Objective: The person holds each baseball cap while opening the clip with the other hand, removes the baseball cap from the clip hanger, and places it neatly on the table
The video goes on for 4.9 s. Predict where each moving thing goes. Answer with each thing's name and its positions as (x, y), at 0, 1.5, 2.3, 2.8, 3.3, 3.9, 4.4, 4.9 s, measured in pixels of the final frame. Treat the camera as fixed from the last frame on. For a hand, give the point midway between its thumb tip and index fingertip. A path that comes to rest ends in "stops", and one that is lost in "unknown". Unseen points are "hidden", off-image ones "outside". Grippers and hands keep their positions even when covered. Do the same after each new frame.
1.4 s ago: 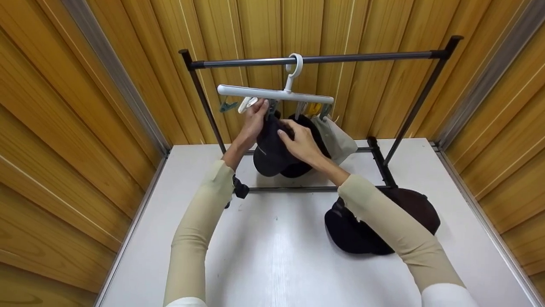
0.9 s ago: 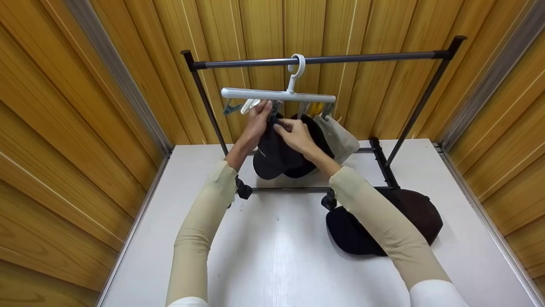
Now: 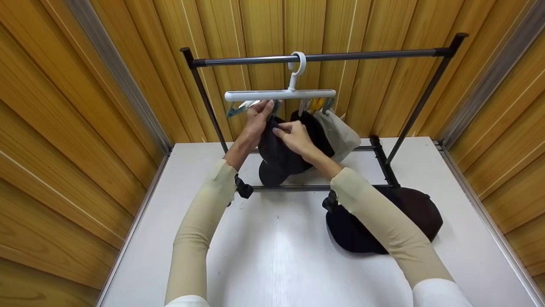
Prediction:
dark gray cap with white lettering: (280, 153) (287, 178) (297, 189) (307, 193) (316, 200) (324, 205) (326, 209) (330, 214)
white clip hanger: (280, 95) (275, 90) (273, 85) stops
left hand: (281, 103) (267, 105) (253, 127) (238, 147) (233, 156) (231, 162) unknown
right hand: (278, 131) (283, 153) (295, 162) (309, 166) (319, 173) (327, 179) (335, 186) (346, 193)

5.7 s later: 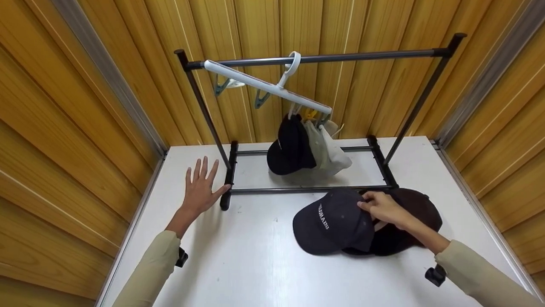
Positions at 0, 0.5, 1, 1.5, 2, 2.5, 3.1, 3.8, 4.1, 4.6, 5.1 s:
dark gray cap with white lettering: (335, 222) (337, 222) (343, 223) (347, 223) stops
right hand: (362, 206) (367, 206) (375, 207) (381, 208) (382, 205) (382, 190) (375, 184) (363, 177) (354, 172) (343, 163) (330, 161)

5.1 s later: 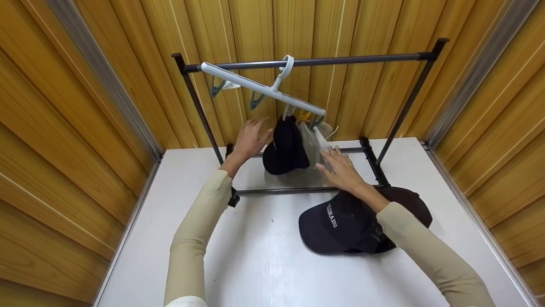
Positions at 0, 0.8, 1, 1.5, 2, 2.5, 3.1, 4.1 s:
black cap with small white logo: (285, 148) (285, 148) (285, 148) (285, 154) (281, 157) (281, 158) (284, 172) (283, 179)
left hand: (276, 126) (289, 106) (292, 106) (293, 111) (293, 112) (292, 112) (292, 110) (266, 123)
right hand: (323, 160) (306, 142) (303, 137) (298, 132) (295, 136) (294, 142) (288, 151) (287, 153)

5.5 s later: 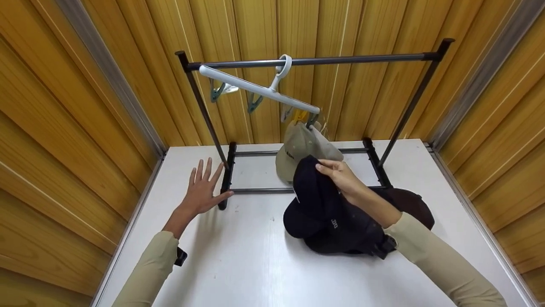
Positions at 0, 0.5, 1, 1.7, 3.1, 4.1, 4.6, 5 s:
black cap with small white logo: (312, 200) (312, 204) (312, 209) (310, 215) (315, 223) stops
right hand: (317, 166) (319, 172) (317, 185) (327, 195) (347, 208) (354, 204) (360, 192) (355, 184)

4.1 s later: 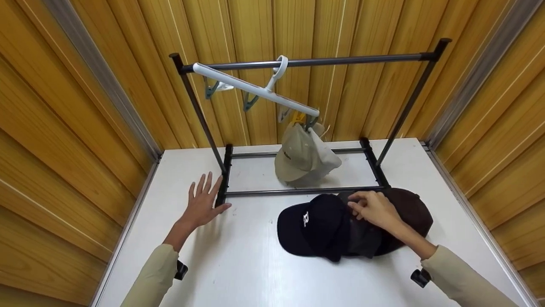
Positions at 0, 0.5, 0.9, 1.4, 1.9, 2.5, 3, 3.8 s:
left hand: (230, 193) (249, 184) (269, 168) (294, 141) (298, 122) (303, 113) (304, 115) (300, 118)
right hand: (353, 205) (358, 193) (354, 185) (341, 178) (325, 166) (315, 147) (311, 140) (299, 144)

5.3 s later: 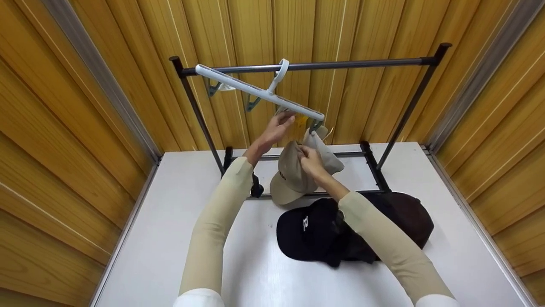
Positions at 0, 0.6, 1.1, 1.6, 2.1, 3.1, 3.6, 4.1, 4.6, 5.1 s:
khaki baseball cap: (291, 174) (290, 176) (289, 176) (287, 176) (285, 181) (289, 217) (284, 224) (284, 228) (285, 232) (289, 235)
left hand: (299, 117) (282, 128) (254, 144) (227, 169) (200, 189) (203, 193) (205, 195) (204, 197) stops
right hand: (301, 152) (305, 152) (305, 151) (301, 152) (299, 157) (296, 191) (296, 204) (301, 207) (309, 214) (315, 219)

